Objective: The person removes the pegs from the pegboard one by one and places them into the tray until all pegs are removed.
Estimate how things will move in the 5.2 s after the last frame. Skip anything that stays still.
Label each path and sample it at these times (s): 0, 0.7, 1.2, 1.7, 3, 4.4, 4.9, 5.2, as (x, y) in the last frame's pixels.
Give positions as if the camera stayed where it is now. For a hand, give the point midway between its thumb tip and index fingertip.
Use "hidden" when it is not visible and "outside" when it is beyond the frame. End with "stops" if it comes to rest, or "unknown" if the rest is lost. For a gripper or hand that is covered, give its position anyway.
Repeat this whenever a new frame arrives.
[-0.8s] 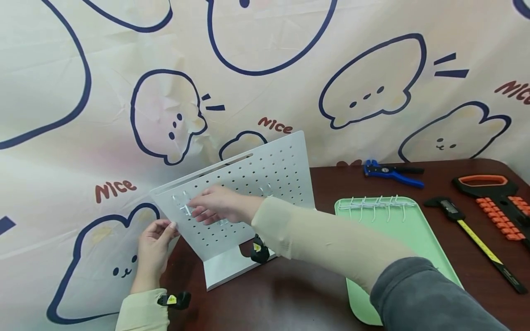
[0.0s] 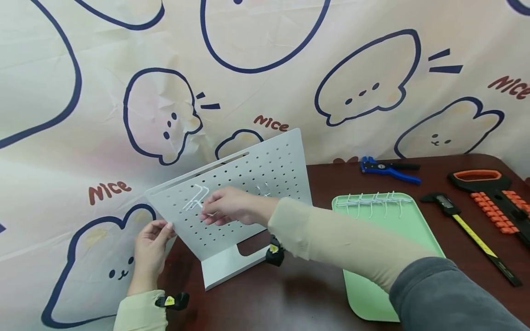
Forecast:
white metal peg hook: (197, 198) (277, 180) (309, 179) (339, 187) (354, 223) hidden hidden hidden
right hand: (196, 214) (275, 191) (307, 190) (333, 196) (350, 233) (274, 198) (265, 202) (264, 204)

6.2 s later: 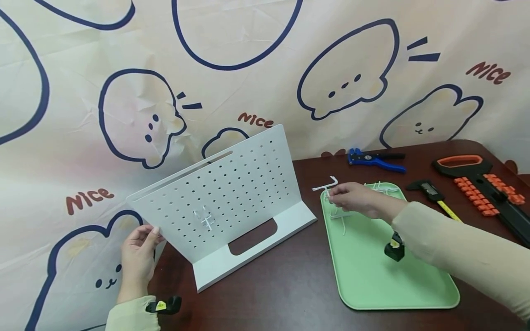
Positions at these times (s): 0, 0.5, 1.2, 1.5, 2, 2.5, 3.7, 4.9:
white metal peg hook: (326, 187) (355, 200) (357, 210) stops
white metal peg hook: (205, 218) (205, 218) (205, 218) (205, 218) (205, 218) (205, 218) (205, 218) (243, 201)
right hand: (324, 199) (351, 214) (356, 221) (355, 222) (348, 216) (301, 200) (213, 218) (249, 210)

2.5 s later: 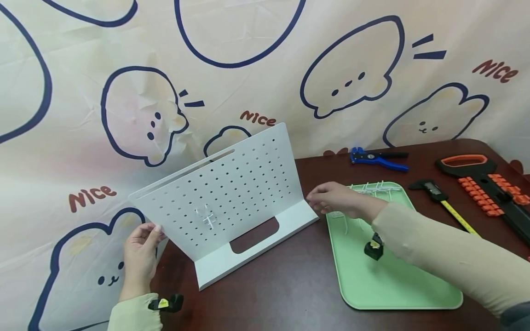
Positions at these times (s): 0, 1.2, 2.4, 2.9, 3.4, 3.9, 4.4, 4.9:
white metal peg hook: (207, 217) (207, 217) (245, 200) (297, 173) (354, 181) (377, 195) (376, 206) (377, 209)
right hand: (303, 199) (215, 216) (251, 209) (297, 190) (351, 193) (375, 210) (372, 218) (374, 222)

